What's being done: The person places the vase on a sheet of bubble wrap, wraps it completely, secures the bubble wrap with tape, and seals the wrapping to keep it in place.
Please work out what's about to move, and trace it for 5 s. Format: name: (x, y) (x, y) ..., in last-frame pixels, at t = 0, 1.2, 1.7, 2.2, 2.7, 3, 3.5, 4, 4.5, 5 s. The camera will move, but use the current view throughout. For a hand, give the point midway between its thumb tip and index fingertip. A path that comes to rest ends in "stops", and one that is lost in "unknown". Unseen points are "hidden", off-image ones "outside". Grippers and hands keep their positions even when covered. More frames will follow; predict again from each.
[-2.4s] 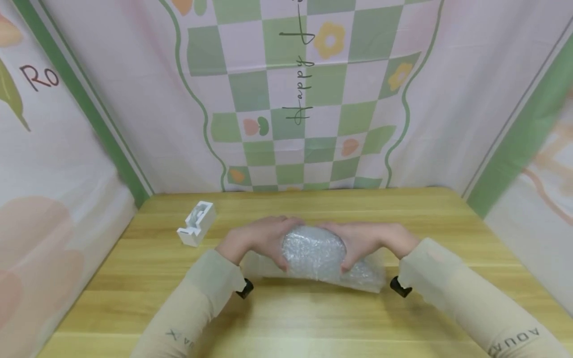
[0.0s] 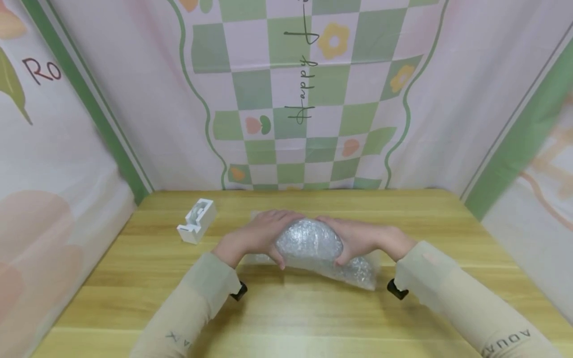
left hand: (307, 241) (300, 227) (300, 225) (297, 227) (295, 228) (284, 219) (251, 212) (210, 206) (197, 220) (197, 226)
right hand: (336, 242) (336, 233) (327, 237) (326, 237) stops

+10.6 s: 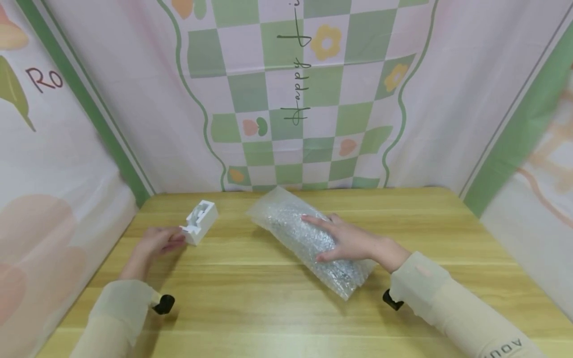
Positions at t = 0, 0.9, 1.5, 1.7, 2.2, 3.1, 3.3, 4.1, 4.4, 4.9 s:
piece of clear tape: hidden hidden hidden hidden (181, 241) (189, 229) (196, 230) (236, 227) (257, 225) (279, 221)
left hand: (192, 232) (194, 235) (198, 239) (199, 239) (191, 247) (200, 234) (207, 231) (251, 229) (268, 226) (292, 223)

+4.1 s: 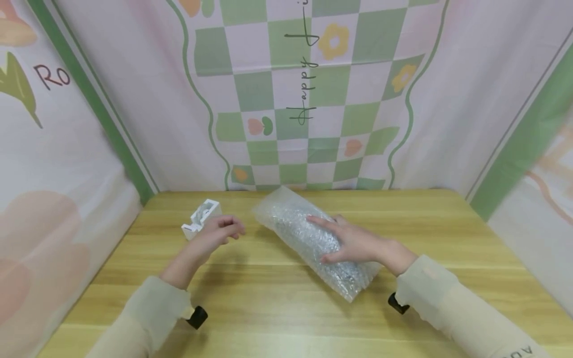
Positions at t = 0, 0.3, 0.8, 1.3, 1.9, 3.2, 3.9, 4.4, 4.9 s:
piece of clear tape: (241, 227) (262, 225) (284, 221) (291, 218) (292, 222) (295, 227) (296, 230) stops
left hand: (255, 228) (273, 226) (297, 224) (303, 220) (304, 224) (309, 230) (306, 233) (304, 238) (299, 240)

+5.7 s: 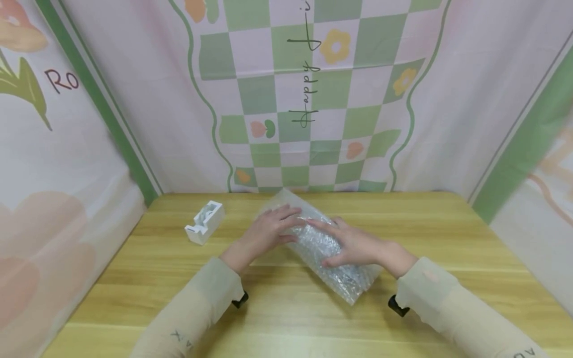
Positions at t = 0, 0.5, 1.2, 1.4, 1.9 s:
left hand: (313, 233) (316, 231) (317, 229) (317, 228) (311, 219)

